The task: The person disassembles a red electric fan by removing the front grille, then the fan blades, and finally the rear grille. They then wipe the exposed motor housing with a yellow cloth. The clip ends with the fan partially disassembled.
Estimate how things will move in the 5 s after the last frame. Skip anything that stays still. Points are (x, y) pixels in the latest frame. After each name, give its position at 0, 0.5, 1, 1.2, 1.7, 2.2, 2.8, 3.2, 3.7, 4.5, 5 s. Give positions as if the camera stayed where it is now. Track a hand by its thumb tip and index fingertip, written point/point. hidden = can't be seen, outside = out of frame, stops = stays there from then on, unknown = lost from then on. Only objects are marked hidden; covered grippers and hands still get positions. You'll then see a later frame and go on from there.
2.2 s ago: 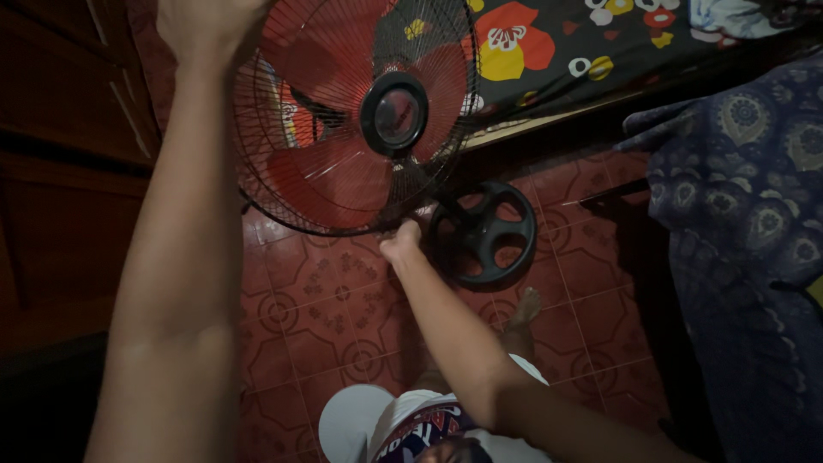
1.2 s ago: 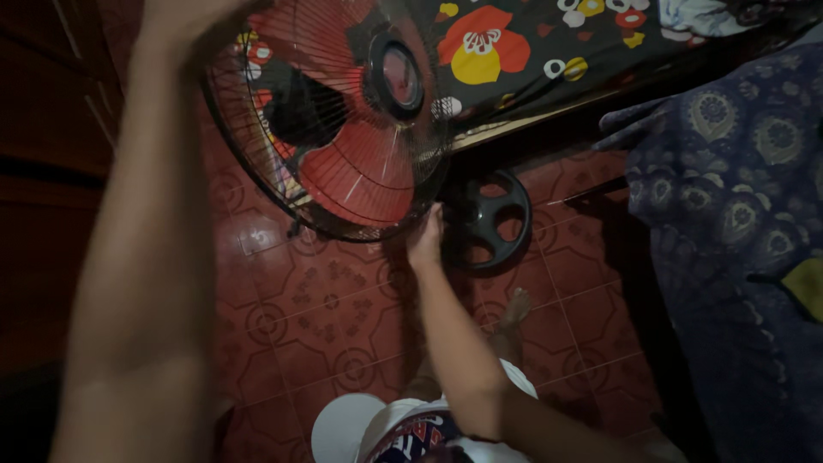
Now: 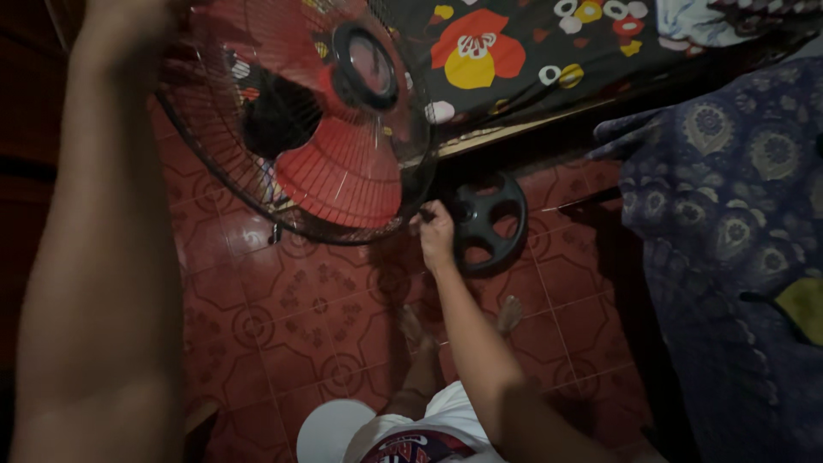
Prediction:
black standing fan with rear grille: (280, 116) (313, 125) (331, 146) (332, 152) (347, 166) (350, 178) (391, 185) (447, 197) (482, 215) (481, 222) (491, 219)
round wire front grille: (337, 84) (358, 102) (371, 145) (371, 150) (364, 189) (367, 204) (408, 217) (467, 251) (503, 269) (504, 275) (513, 270)
red three-blade propeller: (334, 87) (358, 105) (378, 154) (378, 156) (368, 181) (369, 194) (411, 211) (468, 232) (500, 256) stops
left hand: outside (262, 38)/outside (289, 93)/outside (294, 93)/outside (376, 96)/(242, 12) (358, 109)/(258, 66) (399, 144)/(317, 123) (490, 179)/(404, 165) (583, 211)/(506, 212) (573, 221)/(482, 220) (503, 239)/(494, 231)
right hand: (420, 214)/(424, 215) (490, 155)/(482, 152) (493, 119)/(479, 132) (489, 141)/(483, 148) (470, 205)/(463, 209) (480, 203)/(472, 213) (539, 79)/(521, 104) (566, 115)/(574, 135) (611, 146)/(602, 153) (615, 142)/(598, 155) (612, 159)/(612, 158)

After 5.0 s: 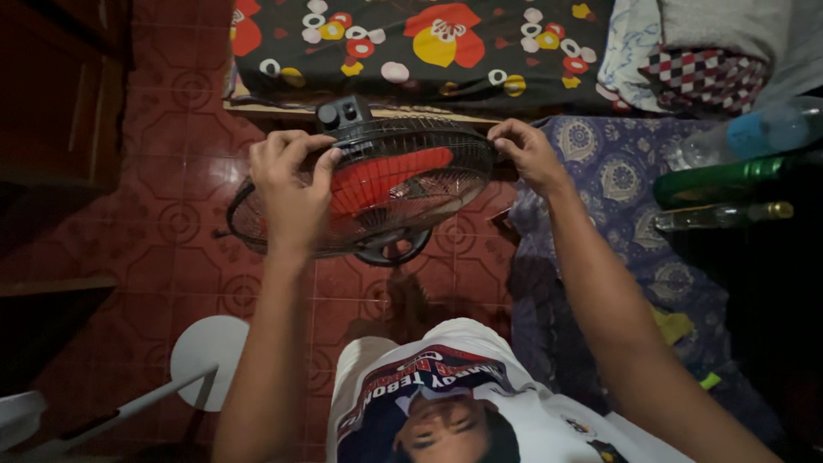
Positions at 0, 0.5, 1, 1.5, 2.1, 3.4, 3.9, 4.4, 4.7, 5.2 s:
black standing fan with rear grille: (356, 152) (361, 147) (368, 140) (372, 143) (360, 142) (365, 155) (306, 131) (219, 123) (201, 116) (222, 120)
round wire front grille: (366, 206) (372, 204) (376, 199) (386, 205) (374, 202) (382, 219) (317, 196) (230, 169) (207, 160) (240, 164)
red three-blade propeller: (360, 190) (367, 188) (372, 183) (377, 188) (365, 188) (373, 209) (308, 179) (237, 161) (219, 155) (246, 158)
left hand: (337, 154)/(329, 144) (340, 142)/(336, 141) (346, 140)/(344, 138) (335, 142)/(340, 143) (288, 141)/(297, 142) (325, 170)/(333, 172) (182, 132)/(196, 129) (47, 91)/(54, 91) (15, 78)/(10, 65) (78, 77)/(65, 70)
right hand: (494, 141)/(494, 140) (500, 140)/(495, 143) (503, 146)/(501, 132) (497, 154)/(484, 156) (479, 163)/(476, 160) (459, 204)/(450, 201) (431, 181)/(425, 186) (369, 150)/(357, 157) (359, 149)/(345, 151) (390, 150)/(374, 144)

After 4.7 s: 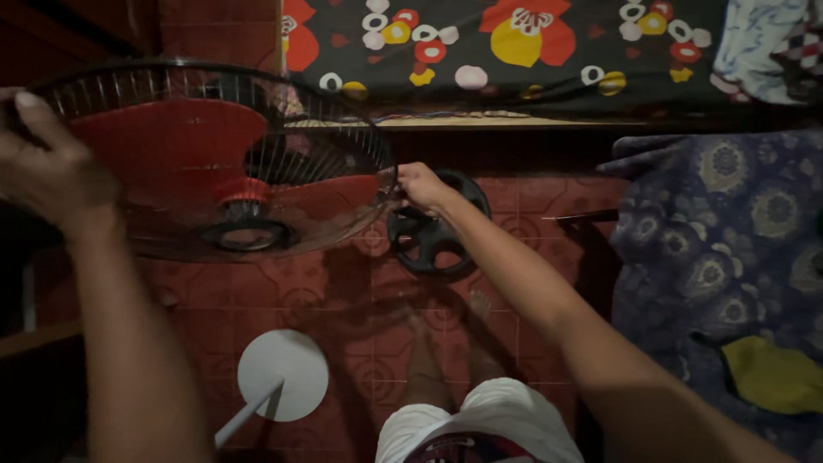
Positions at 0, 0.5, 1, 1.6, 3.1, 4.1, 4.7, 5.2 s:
black standing fan with rear grille: (225, 148) (246, 153) (383, 189) (422, 206) (422, 214) (442, 166) (433, 199) (451, 139)
round wire front grille: (229, 193) (258, 200) (390, 251) (425, 267) (429, 275) (453, 218) (444, 243) (457, 256)
red three-blade propeller: (242, 188) (274, 187) (383, 210) (397, 215) (416, 209) (448, 190) (450, 200) (467, 191)
left hand: (38, 122)/(38, 106) (94, 125)/(83, 115) (358, 184)/(327, 176) (445, 219)/(399, 209) (484, 265)/(410, 215) (293, 260)/(306, 245) (303, 248)/(303, 221) (307, 276)/(311, 248)
right hand: (389, 176)/(374, 178) (422, 177)/(406, 170) (544, 144)/(524, 152) (557, 179)/(556, 198) (578, 201)/(557, 199) (616, 206)/(585, 192) (604, 213)/(597, 184) (620, 245)/(617, 213)

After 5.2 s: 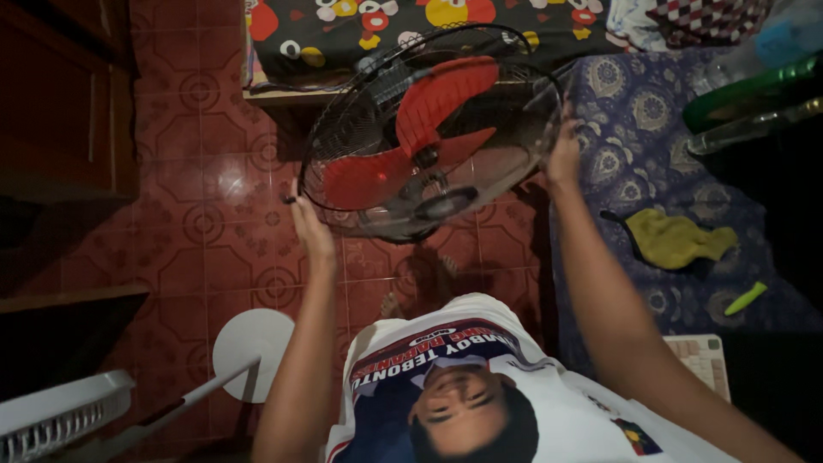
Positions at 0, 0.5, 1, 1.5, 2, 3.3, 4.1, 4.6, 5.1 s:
black standing fan with rear grille: (396, 103) (396, 103) (396, 103) (396, 103) (396, 103) (396, 103) (396, 103) (396, 103) (482, 99)
round wire front grille: (437, 161) (544, 272) (642, 293) (659, 272) (664, 274) (706, 256) stops
red three-blade propeller: (420, 145) (420, 145) (420, 145) (420, 145) (420, 145) (420, 145) (420, 145) (420, 145) (460, 143)
black blade cap nut: (427, 157) (427, 157) (427, 157) (427, 157) (427, 157) (427, 157) (427, 157) (450, 157) (475, 157)
yellow cloth: (679, 239) (679, 239) (679, 239) (698, 253) (822, 285) (748, 120) (714, 108) stops
left hand: (297, 198)/(295, 180) (421, 244)/(421, 220) (539, 278)/(552, 247) (534, 272)/(537, 231) (543, 265)/(547, 224) (583, 243)/(570, 224) (455, 214)/(450, 193) (483, 128)/(473, 113) (499, 110)/(491, 102)
right hand: (577, 121)/(568, 102) (754, 272)/(712, 228) outside (740, 291)/(758, 258) outside (798, 131)/(805, 115) (536, 150)/(504, 165) (501, 144)/(483, 161) (506, 149)/(502, 159)

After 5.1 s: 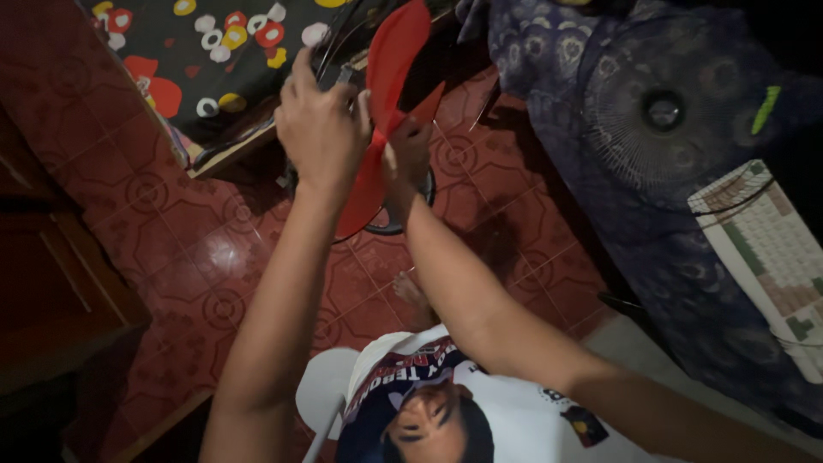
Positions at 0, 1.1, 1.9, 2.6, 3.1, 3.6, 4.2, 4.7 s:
black standing fan with rear grille: (341, 96) (303, 77) (303, 79) (305, 86) (308, 84) stops
red three-blade propeller: (390, 129) (376, 106) (376, 108) (378, 117) stops
black blade cap nut: (409, 134) (396, 116) (392, 121) (394, 128) (394, 130) (397, 131) (392, 130) (398, 134)
left hand: (362, 96)/(352, 94) (347, 88)/(344, 97) (350, 92)/(341, 103) (345, 102)/(337, 107) stops
right hand: (413, 117)/(418, 127) (400, 110)/(401, 115) (401, 115)/(404, 117) (408, 135)/(416, 112) (426, 129)/(433, 115) (416, 137)/(423, 132) (395, 144)/(412, 115) (421, 131)/(429, 130)

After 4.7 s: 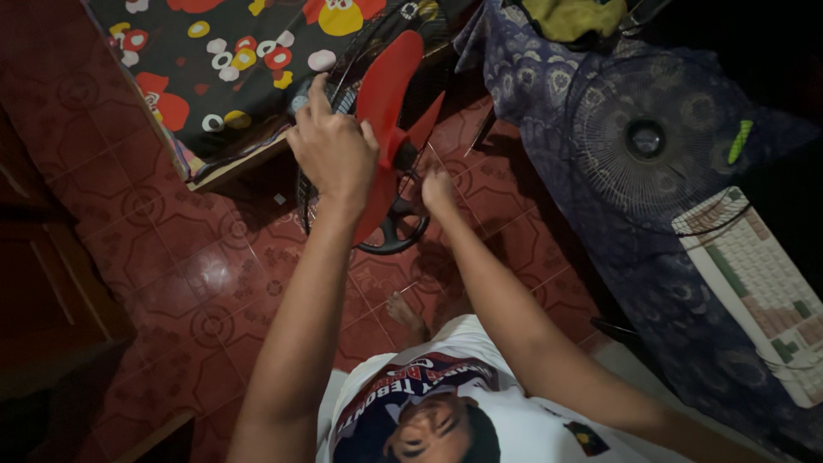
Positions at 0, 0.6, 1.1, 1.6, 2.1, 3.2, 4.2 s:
black standing fan with rear grille: (332, 113) (331, 111) (333, 113) (350, 117) (350, 117) (350, 117) (327, 136)
red three-blade propeller: (392, 145) (392, 144) (395, 145) (399, 146) (399, 146) (399, 146) (385, 161)
black blade cap nut: (406, 157) (404, 157) (420, 161) (543, 133) (562, 30) (633, 114) (633, 114)
left hand: (361, 127)/(352, 128) (360, 126)/(350, 128) (360, 126)/(351, 128) (365, 136)/(356, 131) (364, 153)/(330, 131) (326, 153)/(275, 115) (322, 191)/(306, 120)
right hand: (428, 154)/(435, 154) (423, 157)/(432, 144) (414, 155)/(413, 150) (541, 126)/(544, 114) (549, 41)/(571, 22) (437, 138)/(440, 107) (385, 174)/(400, 137)

